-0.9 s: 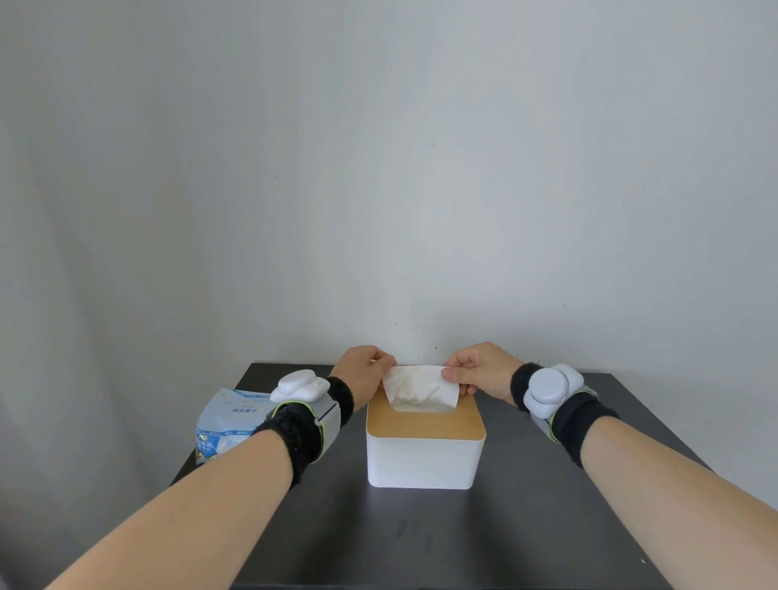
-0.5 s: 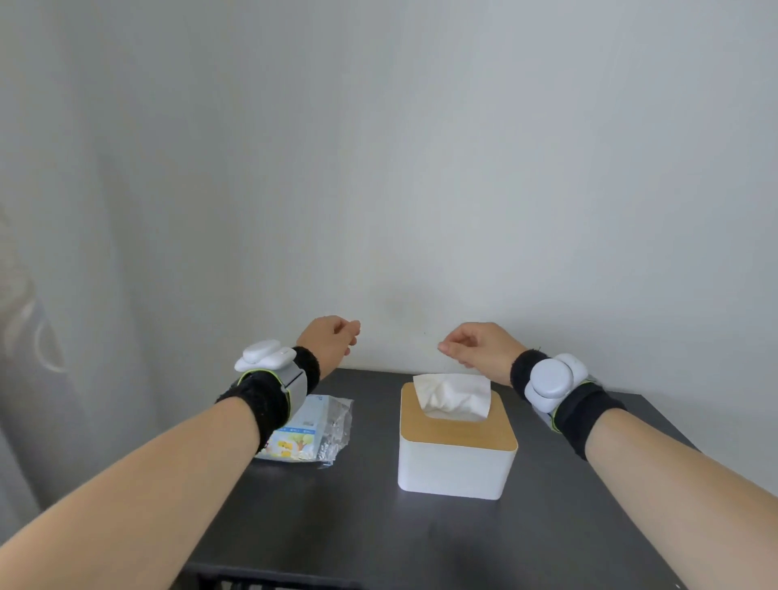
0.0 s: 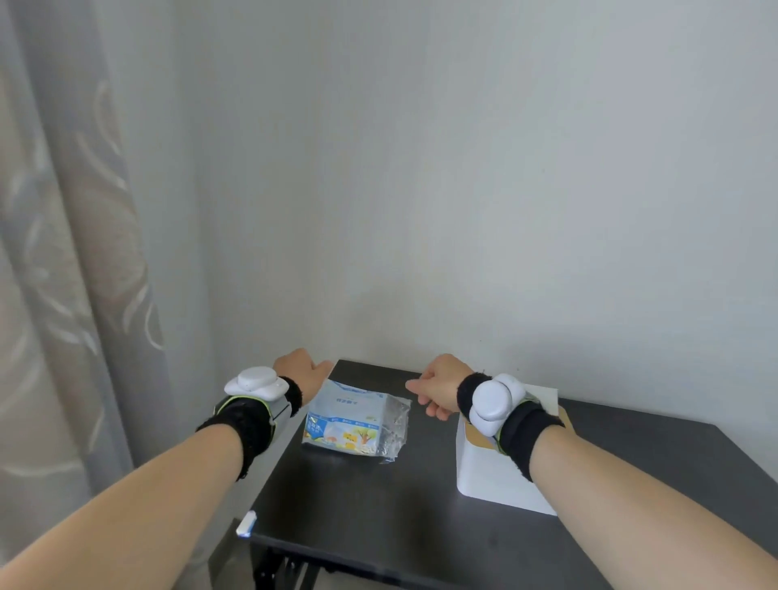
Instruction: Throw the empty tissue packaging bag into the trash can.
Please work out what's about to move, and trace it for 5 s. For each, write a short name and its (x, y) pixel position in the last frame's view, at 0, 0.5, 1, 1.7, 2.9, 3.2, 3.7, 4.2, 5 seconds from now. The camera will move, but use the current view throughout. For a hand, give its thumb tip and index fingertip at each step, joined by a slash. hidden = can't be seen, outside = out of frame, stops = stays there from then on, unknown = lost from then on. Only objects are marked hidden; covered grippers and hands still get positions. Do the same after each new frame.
empty blue and clear plastic tissue bag: (355, 421) (355, 421) (352, 420) (354, 400) (568, 409) (742, 454) outside outside outside
left hand: (328, 359)/(313, 378) (324, 377)/(306, 393) (317, 381)/(305, 392) (305, 378)/(299, 384) (463, 341)/(455, 361) (591, 364)/(576, 386) outside outside outside
right hand: (411, 386)/(423, 399) (399, 404)/(402, 418) (403, 416)/(398, 423) (404, 385)/(403, 400) (605, 373)/(605, 395) (773, 426)/(775, 449) outside outside outside

